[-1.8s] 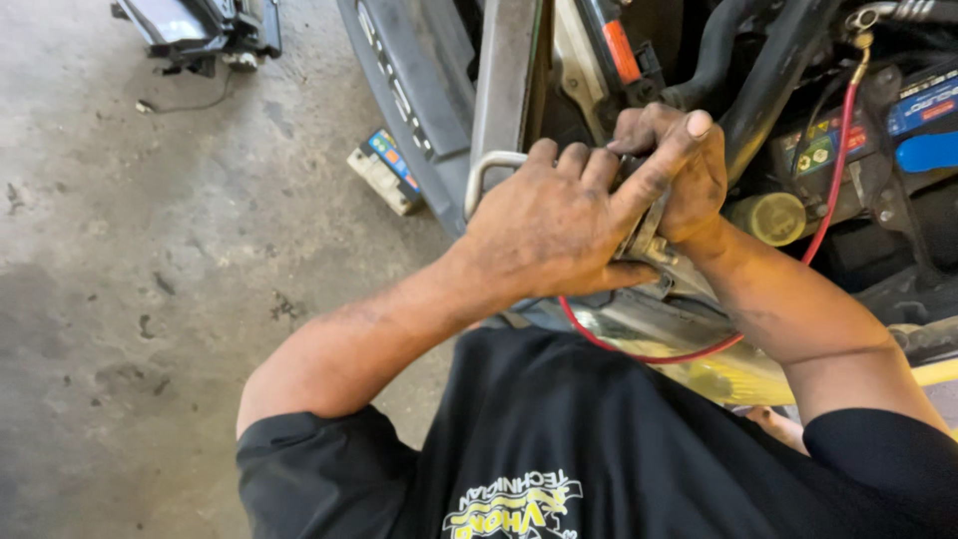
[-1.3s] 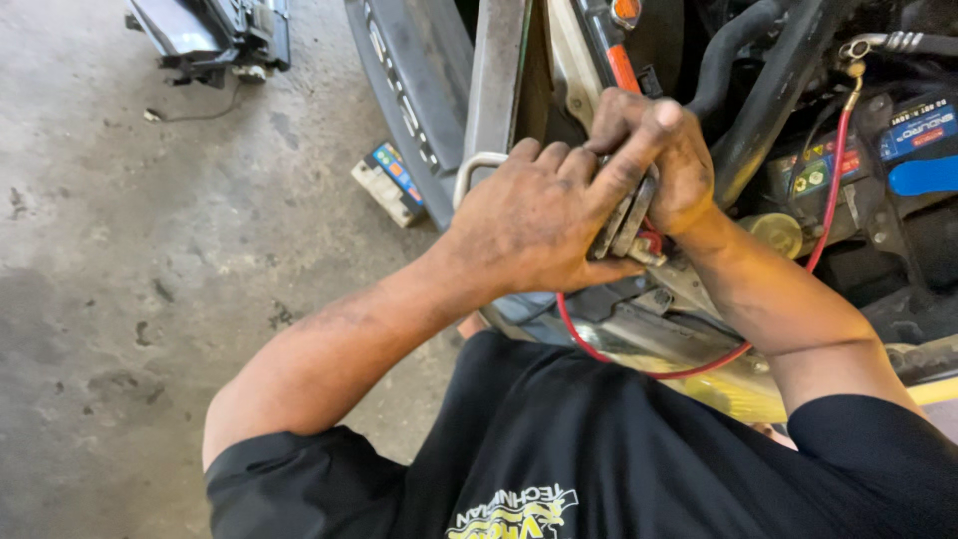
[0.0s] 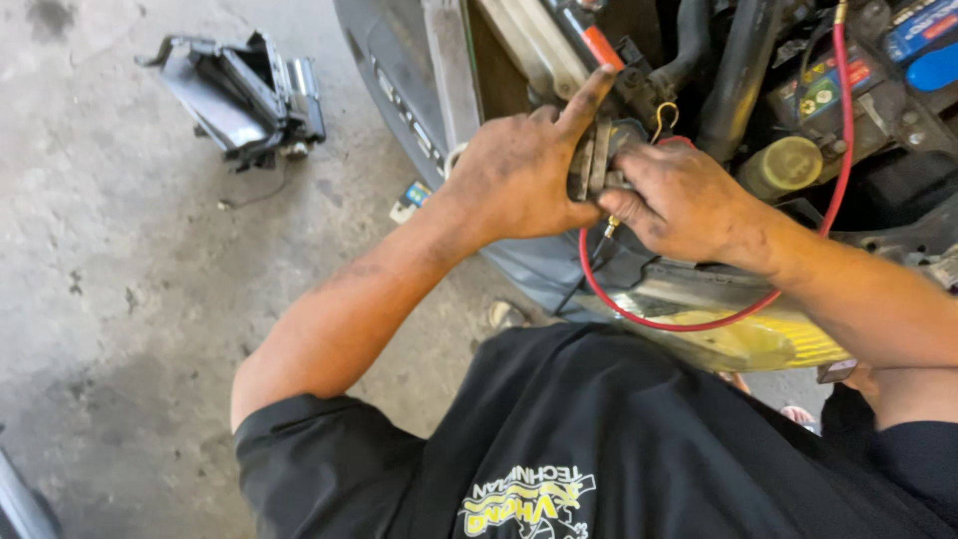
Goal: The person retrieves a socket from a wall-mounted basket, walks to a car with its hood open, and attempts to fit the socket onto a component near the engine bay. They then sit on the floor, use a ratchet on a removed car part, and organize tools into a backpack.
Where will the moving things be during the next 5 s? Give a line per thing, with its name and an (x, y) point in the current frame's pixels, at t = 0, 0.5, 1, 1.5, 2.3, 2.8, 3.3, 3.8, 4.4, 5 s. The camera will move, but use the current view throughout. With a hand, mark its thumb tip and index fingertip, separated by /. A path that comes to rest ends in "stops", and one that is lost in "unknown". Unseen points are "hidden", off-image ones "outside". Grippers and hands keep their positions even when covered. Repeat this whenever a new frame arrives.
metal finned evaporator core: (482, 87) (492, 88) (497, 87) (493, 97) (374, 244) (342, 444) (266, 446) (139, 408) (6, 277) outside
left hand: (605, 211)/(604, 56) (589, 240)/(624, 85) (614, 221)/(634, 121) (587, 246)/(607, 148) (495, 338)/(469, 242) (460, 459)/(399, 389) (346, 471)/(303, 410) (224, 442)/(192, 380) (94, 277)/(56, 236) (52, 42)/outside
right hand: (607, 199)/(621, 176) (614, 227)/(641, 217) (631, 230)/(642, 222) (636, 198)/(633, 168) (495, 281)/(503, 263) (432, 419)/(432, 403) (327, 442)/(334, 422) (210, 396)/(239, 392) (77, 255)/(121, 259) (54, 14)/(86, 32)

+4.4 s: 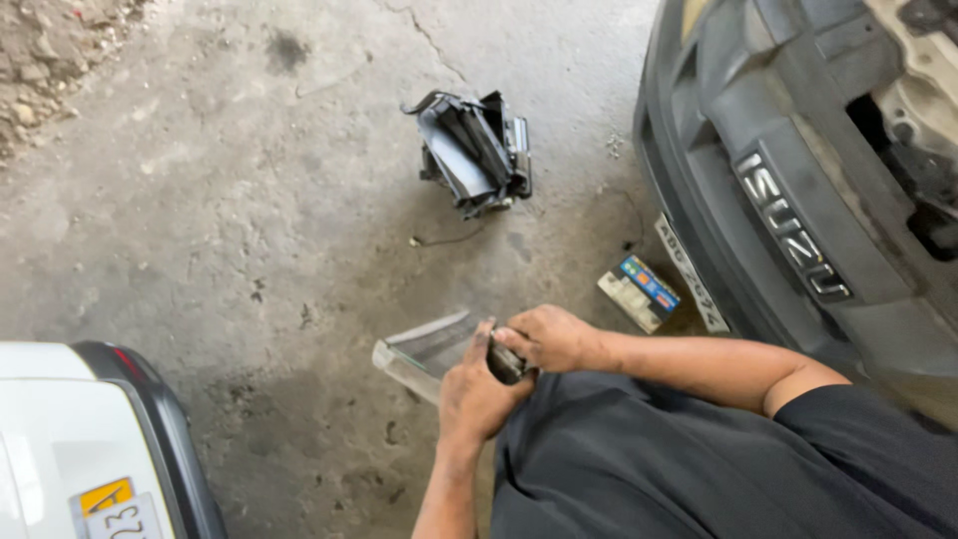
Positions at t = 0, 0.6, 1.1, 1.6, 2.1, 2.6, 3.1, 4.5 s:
metal finned evaporator core: (434, 352) (441, 109) outside outside outside outside outside outside
left hand: (534, 372)/(486, 318) (517, 134)/(499, 84) outside outside outside outside outside outside
right hand: (500, 340)/(518, 345) (508, 106)/(516, 121) outside outside outside outside outside outside

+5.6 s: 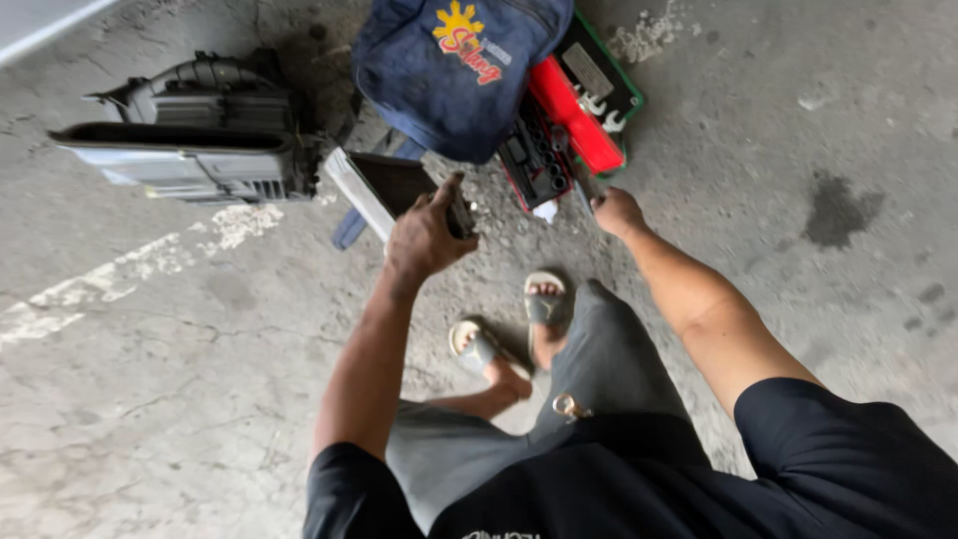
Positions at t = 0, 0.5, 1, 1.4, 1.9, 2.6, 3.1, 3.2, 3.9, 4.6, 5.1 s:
metal finned evaporator core: (392, 192) (385, 174) (418, 180) (412, 181) (413, 190) (410, 225) (401, 239) (402, 239) (400, 232) (395, 222) (390, 219)
ratchet wrench with extension and socket: (584, 187) (570, 155) (574, 140) (578, 128) (615, 137) (635, 182) (518, 179) (510, 177) (505, 147) (477, 102) (456, 103)
left hand: (475, 243)/(454, 169) (446, 214)/(419, 147) (481, 236)/(473, 172) (475, 236)/(465, 175) (482, 234)/(473, 167) (439, 203)/(419, 136) (428, 214)/(401, 155) (428, 216)/(403, 156) (428, 211)/(402, 151) (397, 195)/(373, 140) (388, 193)/(362, 138)
right hand: (585, 193)/(595, 193) (565, 160)/(571, 156) (568, 147)/(571, 133) (572, 145)/(577, 143) (595, 158)/(601, 141) (664, 197)/(648, 163) (510, 195)/(512, 177) (504, 194)/(501, 173) (505, 156)/(493, 141) (482, 133)/(470, 108) (457, 127)/(454, 109)

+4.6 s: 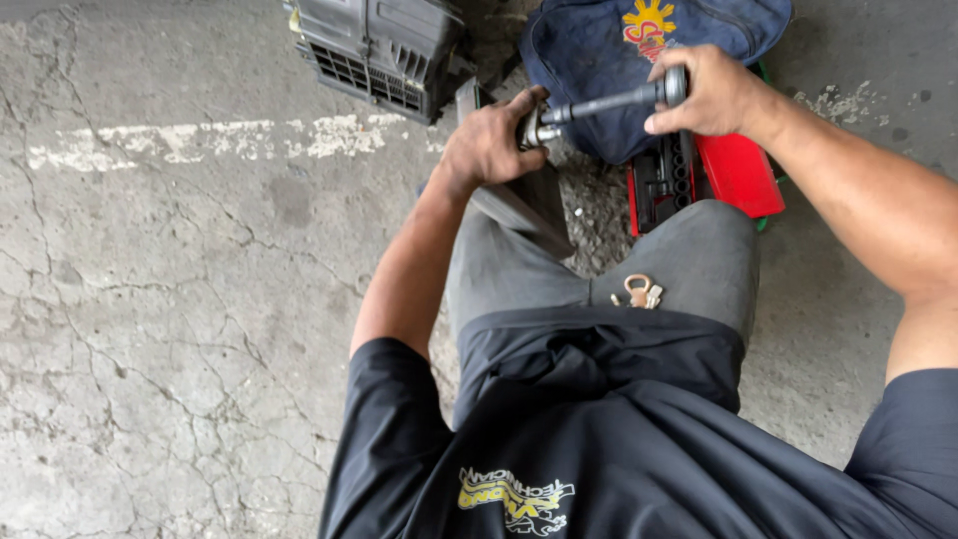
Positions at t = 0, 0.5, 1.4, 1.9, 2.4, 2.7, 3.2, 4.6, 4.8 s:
ratchet wrench with extension and socket: (669, 87) (650, 75) (662, 87) (655, 56) (647, 58) (627, 64) (634, 70) (656, 71) (655, 87)
left hand: (537, 155)/(538, 86) (528, 148)/(527, 81) (533, 156)/(533, 90) (531, 152)/(529, 83) (529, 155)/(527, 88) (517, 145)/(510, 78) (537, 131)/(520, 101) (559, 125)/(545, 93) (559, 124)/(546, 92)
right hand: (657, 125)/(657, 92) (638, 104)/(643, 82) (639, 100)/(644, 73) (637, 105)/(646, 83) (631, 94)/(639, 87) (608, 102)/(621, 82) (609, 107)/(624, 95) (632, 104)/(635, 96) (639, 96)/(635, 64)

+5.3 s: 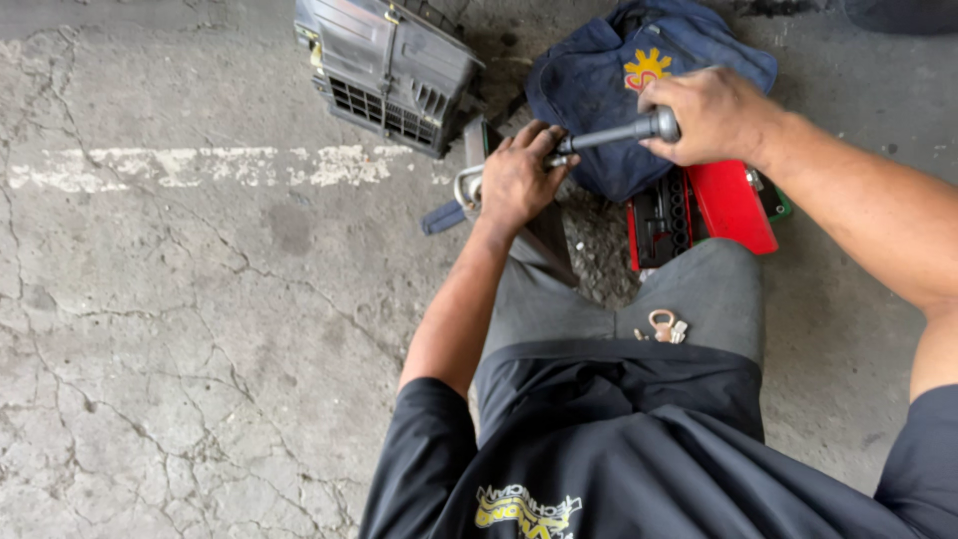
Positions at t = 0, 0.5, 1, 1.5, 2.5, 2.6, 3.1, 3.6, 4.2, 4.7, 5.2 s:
metal finned evaporator core: (524, 217) (526, 220) (525, 217) (524, 222) (519, 223) (520, 222) (524, 223) (515, 230) (709, 121) (875, 346) (820, 377)
ratchet wrench with extension and socket: (660, 124) (653, 114) (665, 107) (665, 116) (662, 165) (661, 164) (681, 174) (729, 246) hidden hidden (679, 243)
left hand: (574, 160)/(558, 131) (571, 159)/(554, 130) (575, 158)/(557, 129) (571, 159)/(555, 132) (555, 176)/(560, 145) (555, 178)/(560, 146) (554, 190)/(563, 156) (521, 194)/(522, 154) (713, 217)/(758, 168) (813, 283)/(874, 215) (602, 191)/(586, 158)
right hand: (649, 141)/(647, 114) (640, 139)/(645, 120) (647, 138)/(649, 122) (642, 139)/(647, 133) (649, 166)/(653, 152) (647, 169)/(652, 152) (666, 185)/(669, 163) (700, 249)/(727, 231) (743, 236)/(740, 219) (891, 446)/(886, 424) (815, 416)/(798, 392)

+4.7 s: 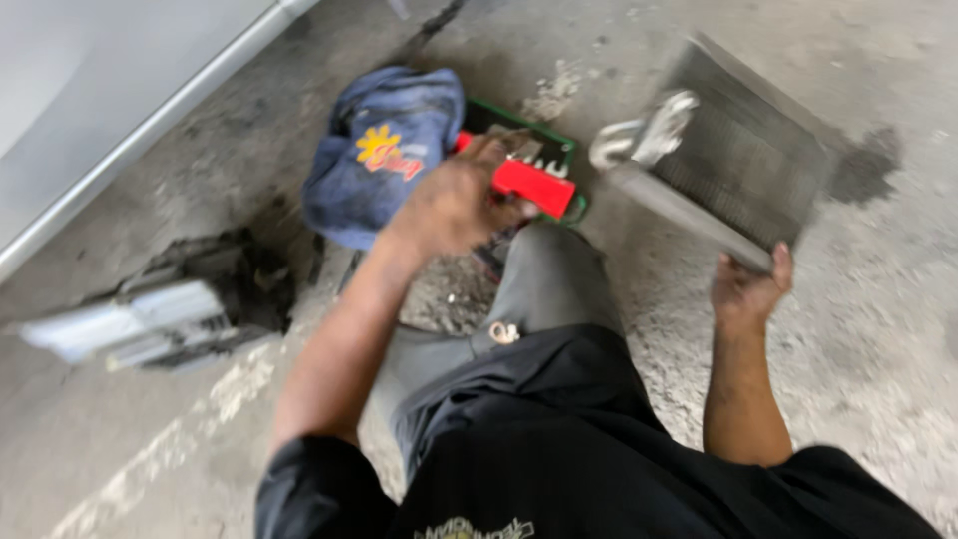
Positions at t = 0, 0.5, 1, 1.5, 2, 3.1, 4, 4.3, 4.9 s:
metal finned evaporator core: (726, 157) (726, 206) (707, 195) stops
blue backpack with sun logo: (382, 153) (382, 153) (382, 153) (349, 175) (376, 245) (371, 320) (361, 336) stops
blue and black screwdriver: hidden hidden hidden hidden hidden hidden (300, 321) (292, 354) (292, 354)
left hand: (528, 216)/(517, 135) (397, 241)/(374, 223) (397, 316)/(381, 301) (298, 255)/(269, 264) (301, 309)/(291, 300) (276, 401)/(260, 373) (280, 426)/(261, 414) (284, 418)/(263, 407) (301, 414)/(280, 404)
right hand: (782, 236)/(771, 218) (732, 249)/(711, 237) (451, 76)/(472, 71) (361, 291)/(352, 289) (402, 194)/(403, 182) (433, 261)/(448, 245) (427, 248)/(413, 259) (423, 229)/(417, 232) (392, 207)/(390, 199)

